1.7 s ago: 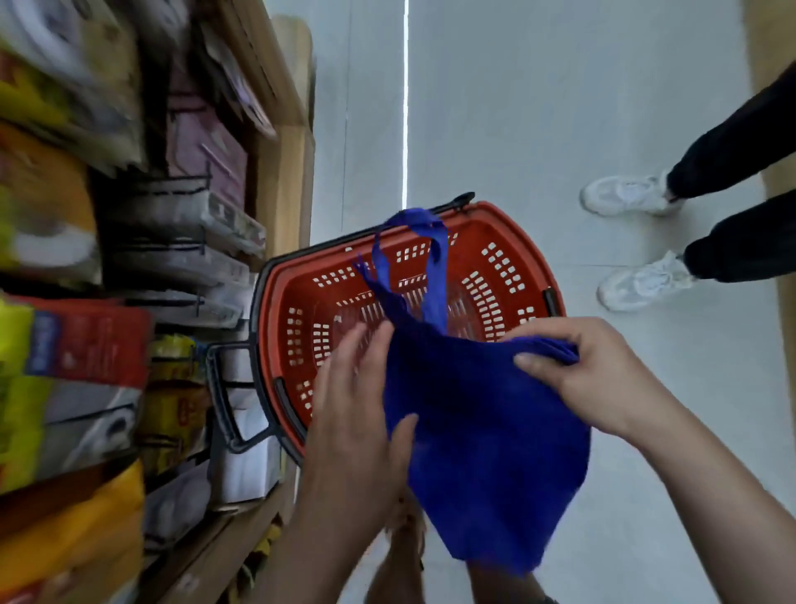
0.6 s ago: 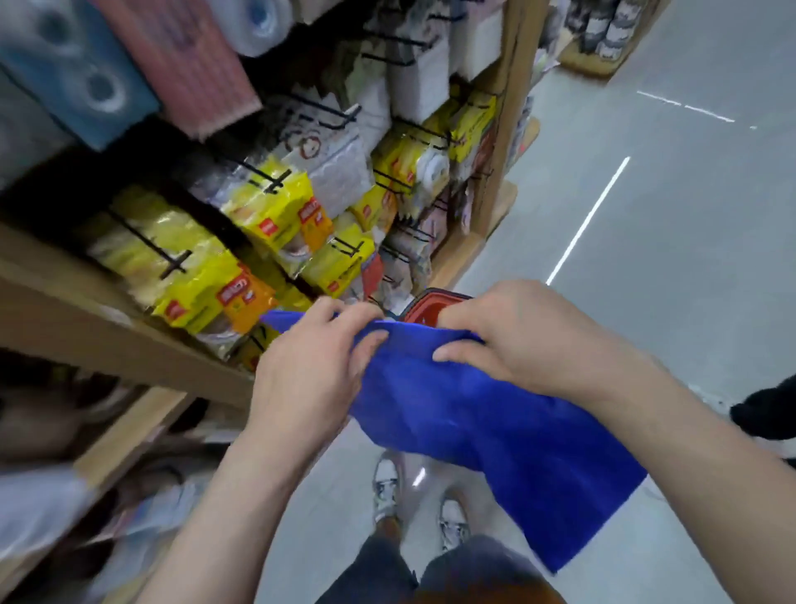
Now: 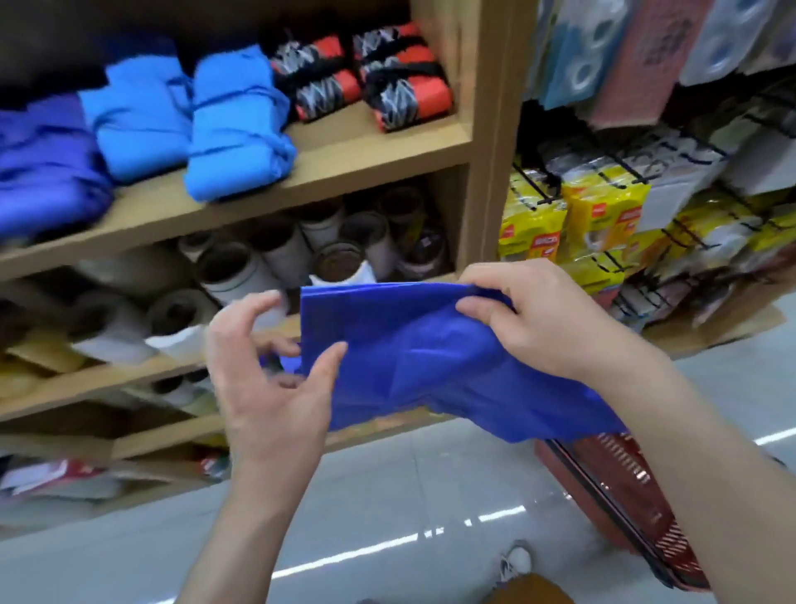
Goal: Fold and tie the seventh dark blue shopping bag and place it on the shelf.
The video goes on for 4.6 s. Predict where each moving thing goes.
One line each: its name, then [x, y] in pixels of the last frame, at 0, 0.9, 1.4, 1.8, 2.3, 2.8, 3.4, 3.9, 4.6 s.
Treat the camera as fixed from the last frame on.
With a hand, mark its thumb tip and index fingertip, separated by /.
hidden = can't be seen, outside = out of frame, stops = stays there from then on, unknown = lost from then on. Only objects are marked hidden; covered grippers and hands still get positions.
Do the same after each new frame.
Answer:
dark blue shopping bag: [435, 359] outside outside outside outside outside outside outside outside
left hand: [341, 346]/[285, 294] outside outside outside outside outside outside outside outside
right hand: [460, 300]/[461, 311] outside outside outside outside outside outside outside outside

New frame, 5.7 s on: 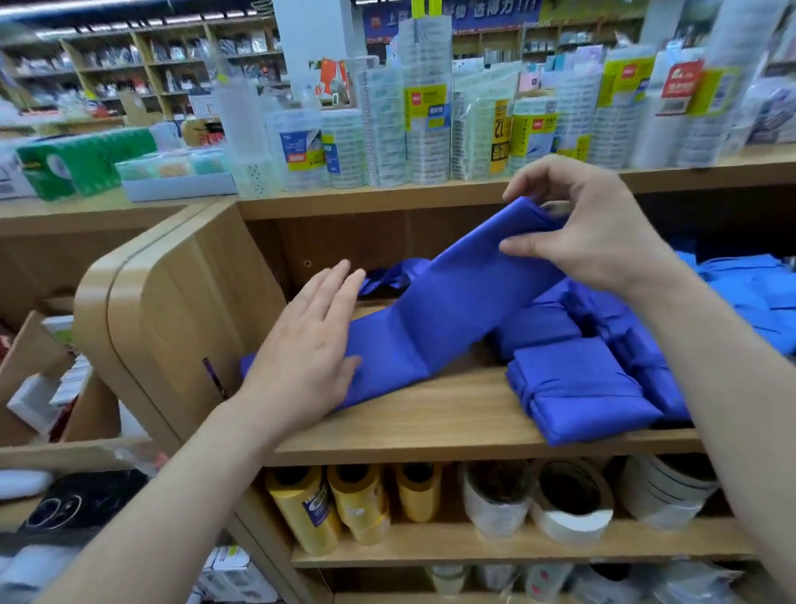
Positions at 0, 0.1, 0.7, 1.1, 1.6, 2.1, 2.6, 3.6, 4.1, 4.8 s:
dark blue shopping bag: [417, 318] [419, 316] [389, 373] [439, 390] [395, 403] [383, 316] [382, 356] [391, 365] [404, 399] [424, 383]
left hand: [360, 351]/[359, 264] [412, 328]/[384, 215] [379, 297]/[373, 292] [323, 408]/[376, 330] [368, 388]/[389, 367] [370, 420]/[395, 414] [378, 392]/[337, 330] [377, 397]/[375, 379] [402, 397]/[392, 371] [394, 422]/[388, 360]
right hand: [498, 246]/[509, 200] [493, 234]/[504, 183] [432, 287]/[441, 237] [445, 340]/[453, 297] [423, 375]/[424, 327] [404, 349]/[400, 352] [414, 391]/[415, 343] [421, 375]/[413, 342] [387, 346]/[411, 348] [403, 376]/[406, 360]

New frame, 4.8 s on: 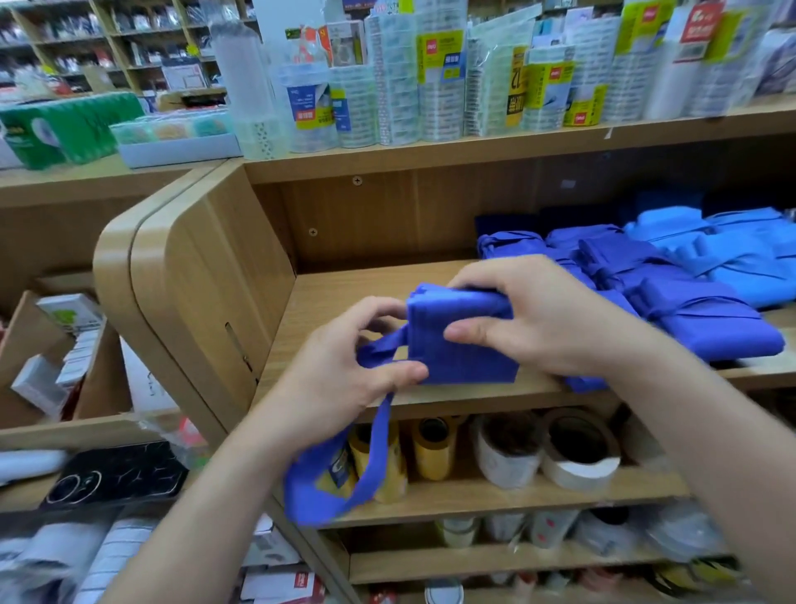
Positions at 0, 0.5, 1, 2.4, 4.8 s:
dark blue shopping bag: [458, 334] [523, 291] [544, 277] [480, 312] [471, 296]
left hand: [430, 373]/[419, 314] [332, 311]/[351, 309] [377, 396]/[355, 386] [333, 367]/[311, 363] [325, 241]/[420, 221]
right hand: [437, 327]/[438, 313] [504, 277]/[504, 265] [523, 259]/[511, 239] [475, 305]/[414, 235] [491, 312]/[434, 206]

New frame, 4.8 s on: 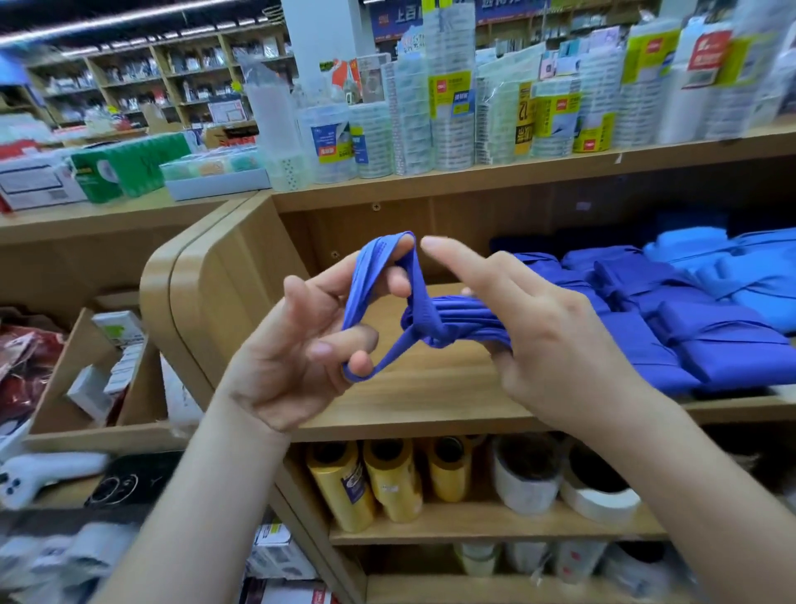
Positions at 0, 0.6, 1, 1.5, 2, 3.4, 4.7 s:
dark blue shopping bag: [466, 320] [432, 363] [448, 346] [444, 371] [459, 360] [481, 312] [461, 281]
left hand: [326, 272]/[419, 251] [420, 346]/[452, 326] [406, 340]/[408, 334] [395, 327]/[412, 319] [419, 334]/[428, 314] [455, 346]/[439, 299] [454, 301]/[458, 280]
right hand: [494, 334]/[431, 237] [484, 370]/[405, 324] [478, 360]/[459, 319] [441, 378]/[459, 361] [462, 349]/[471, 311] [541, 263]/[509, 266] [562, 379]/[551, 329]

